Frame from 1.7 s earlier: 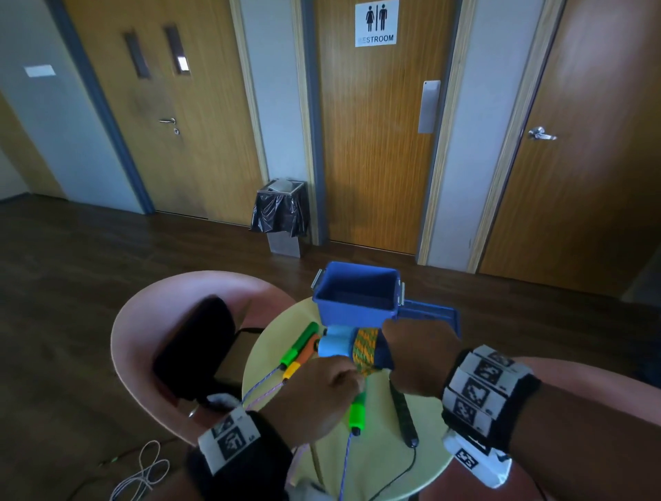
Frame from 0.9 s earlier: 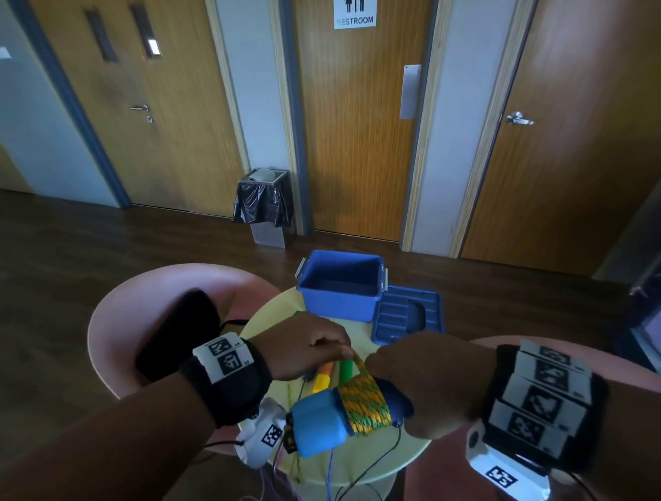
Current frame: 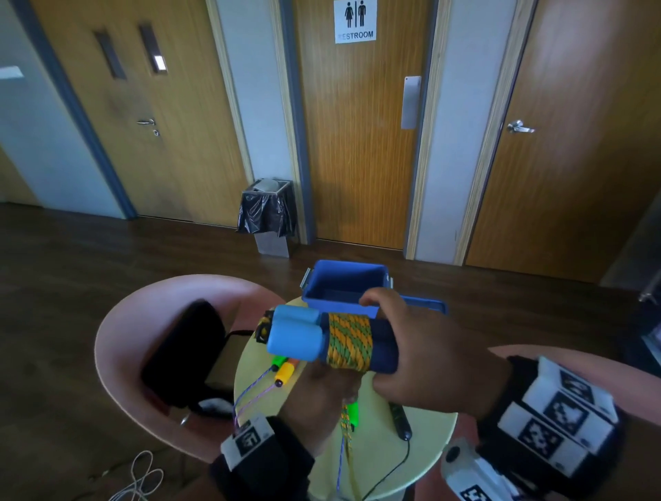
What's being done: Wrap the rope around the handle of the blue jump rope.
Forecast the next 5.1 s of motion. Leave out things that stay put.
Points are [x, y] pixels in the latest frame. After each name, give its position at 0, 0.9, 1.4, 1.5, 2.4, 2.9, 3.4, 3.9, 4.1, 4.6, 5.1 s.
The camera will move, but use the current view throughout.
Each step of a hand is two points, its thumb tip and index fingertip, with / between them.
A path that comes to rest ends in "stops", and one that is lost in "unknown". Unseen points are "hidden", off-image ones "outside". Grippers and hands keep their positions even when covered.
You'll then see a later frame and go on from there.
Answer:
blue jump rope with yellow-green cord: [347, 341] [326, 304] [330, 302] [345, 288] [375, 380] [394, 362] [402, 369] [383, 404] [376, 389] [358, 372] [341, 306]
left hand: [360, 388]/[351, 376] [338, 320]/[354, 363] [343, 330]/[354, 353] [352, 335]/[365, 361] [353, 331]/[350, 342] [350, 324]/[343, 331] [357, 355]/[343, 355] [351, 340]/[349, 350] [355, 345]/[351, 351] [331, 313]/[328, 329] [349, 324]/[341, 339]
right hand: [363, 375]/[355, 298] [369, 297]/[361, 330] [372, 293]/[368, 319] [379, 287]/[378, 306] [384, 339]/[412, 351] [400, 324]/[436, 337] [404, 332]/[440, 337] [383, 361]/[422, 372] [383, 347]/[411, 358] [380, 328]/[402, 353] [378, 281]/[370, 306]

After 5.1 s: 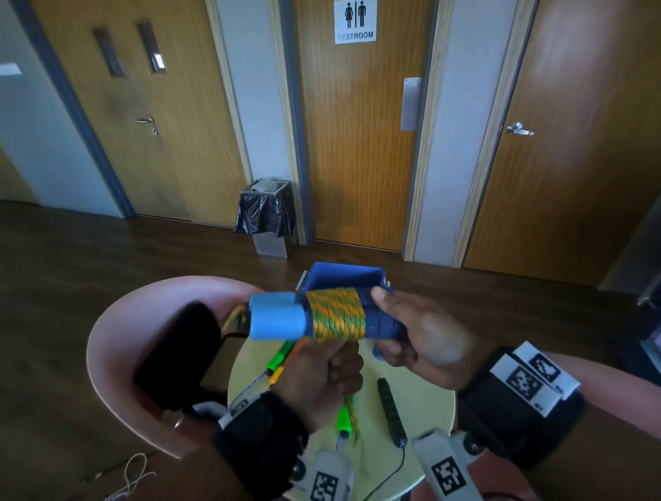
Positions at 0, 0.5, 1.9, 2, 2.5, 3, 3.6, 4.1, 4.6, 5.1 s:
blue jump rope with yellow-green cord: [335, 314] [338, 294] [355, 351] [350, 329] [343, 299] [365, 376] [360, 349] [372, 330] [365, 342] [354, 337]
left hand: [343, 331]/[334, 348] [351, 330]/[360, 358] [362, 350]/[362, 357] [371, 338]/[357, 340] [365, 331]/[368, 360] [366, 356]/[356, 365] [354, 318]/[337, 342] [343, 307]/[341, 340] [325, 312]/[323, 341] [318, 307]/[344, 311]
right hand: [372, 289]/[363, 314] [371, 282]/[373, 309] [378, 304]/[367, 335] [378, 294]/[365, 318] [369, 273]/[376, 305] [359, 333]/[388, 344] [356, 336]/[359, 330] [361, 325]/[360, 304] [372, 325]/[349, 330] [356, 320]/[320, 352]

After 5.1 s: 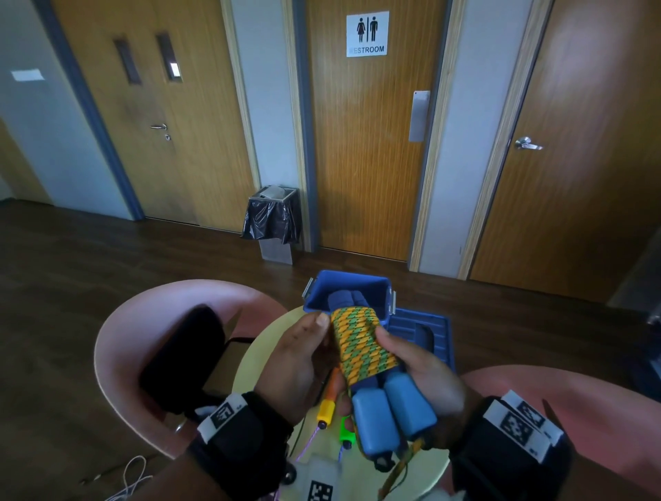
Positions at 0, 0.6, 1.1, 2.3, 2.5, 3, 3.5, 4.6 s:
blue jump rope with yellow-green cord: [362, 346] [310, 324] [251, 289] [225, 293] [230, 293] [302, 290] [361, 303] [279, 292]
left hand: [328, 314]/[352, 320] [301, 293]/[288, 321] [238, 264]/[234, 285] [217, 280]/[211, 284] [223, 281]/[226, 283] [299, 287]/[316, 285] [350, 299]/[359, 299] [281, 261]/[275, 278]
right hand: [366, 329]/[328, 359] [280, 336]/[289, 334] [232, 310]/[246, 273] [213, 309]/[220, 281] [217, 309]/[237, 276] [302, 310]/[317, 267] [354, 317]/[364, 292] [286, 294]/[288, 303]

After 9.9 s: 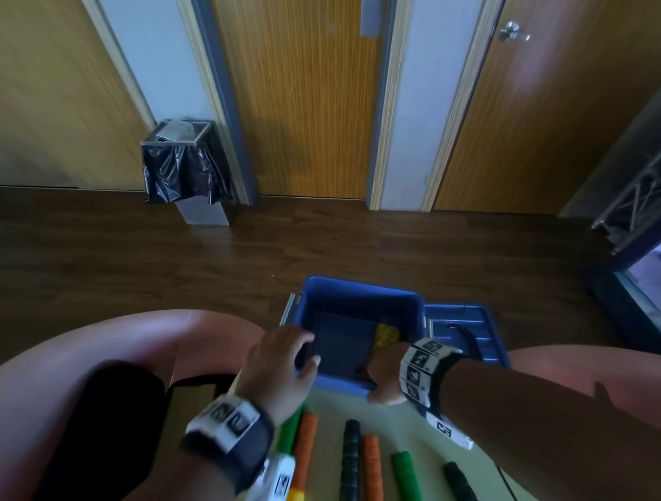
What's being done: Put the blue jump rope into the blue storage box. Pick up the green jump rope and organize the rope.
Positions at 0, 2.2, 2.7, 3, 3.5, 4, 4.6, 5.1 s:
green jump rope with blue-purple cord: [406, 476] [406, 476] outside outside outside hidden outside hidden

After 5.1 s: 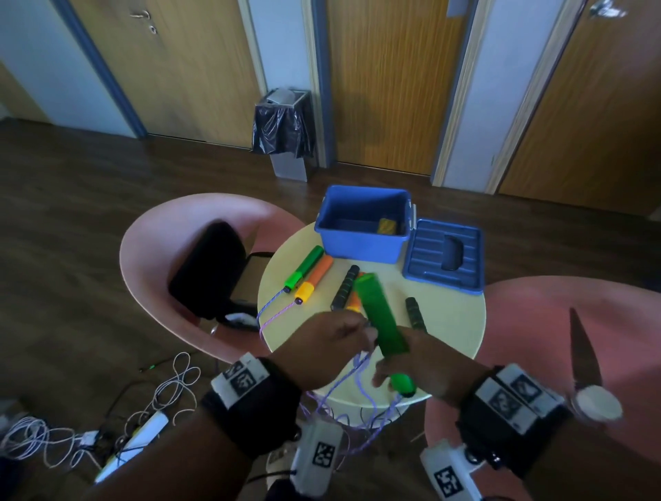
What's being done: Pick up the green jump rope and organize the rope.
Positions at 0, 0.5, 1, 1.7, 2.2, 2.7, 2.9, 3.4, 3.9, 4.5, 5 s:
green jump rope with blue-purple cord: [384, 331] [410, 281] [522, 215] [538, 220] [374, 312] [396, 277] [390, 283] [322, 351] [330, 357] [349, 372] [349, 363]
left hand: [375, 333]/[365, 350] [342, 399]/[353, 379] [328, 421]/[327, 407] [284, 405]/[281, 424] [327, 316]/[332, 336] [324, 410]/[329, 387] [319, 404]/[309, 420] [316, 371]/[316, 379] [288, 393]/[290, 397] [308, 399]/[307, 399] [303, 386]/[303, 390]
right hand: [376, 374]/[366, 354] [381, 329]/[382, 318] [465, 268]/[452, 253] [465, 255]/[473, 251] [358, 356]/[359, 345] [363, 317]/[364, 312] [356, 317]/[361, 315] [305, 389]/[306, 383] [311, 373]/[324, 380] [323, 385]/[325, 396] [318, 374]/[321, 388]

